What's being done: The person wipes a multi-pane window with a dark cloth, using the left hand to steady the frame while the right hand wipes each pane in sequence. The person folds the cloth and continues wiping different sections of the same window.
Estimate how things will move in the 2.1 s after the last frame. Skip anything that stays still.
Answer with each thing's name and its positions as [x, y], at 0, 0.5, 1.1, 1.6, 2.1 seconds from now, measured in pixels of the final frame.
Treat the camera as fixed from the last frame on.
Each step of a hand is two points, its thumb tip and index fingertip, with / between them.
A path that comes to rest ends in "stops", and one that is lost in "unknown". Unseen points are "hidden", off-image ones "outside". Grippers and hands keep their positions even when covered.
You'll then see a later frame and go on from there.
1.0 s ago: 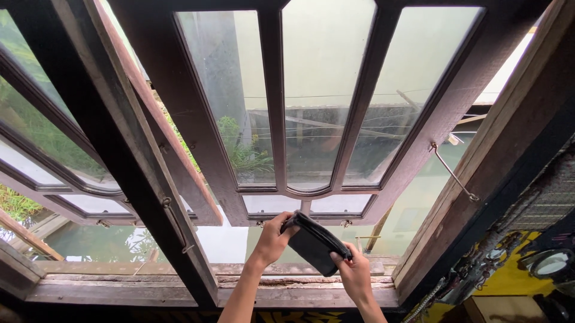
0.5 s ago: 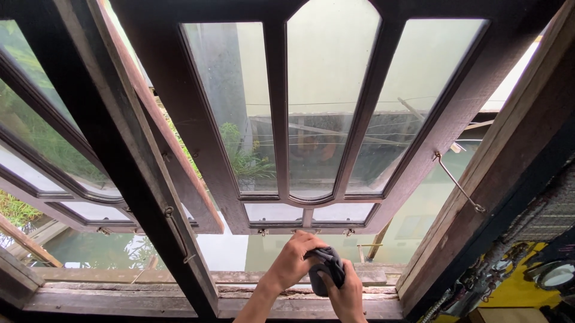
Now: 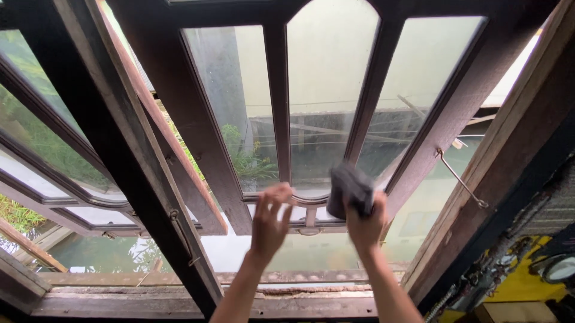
dark gray cloth: [349, 191] [301, 178] [299, 170] [325, 152] [322, 193]
left hand: [295, 203]/[294, 193] [272, 199]/[283, 175] [267, 220]/[274, 190] [270, 228]/[273, 201] [268, 224]/[272, 200]
right hand: [349, 202]/[367, 202] [312, 190]/[312, 173] [314, 176]/[315, 165] [339, 170]/[342, 153] [337, 199]/[337, 189]

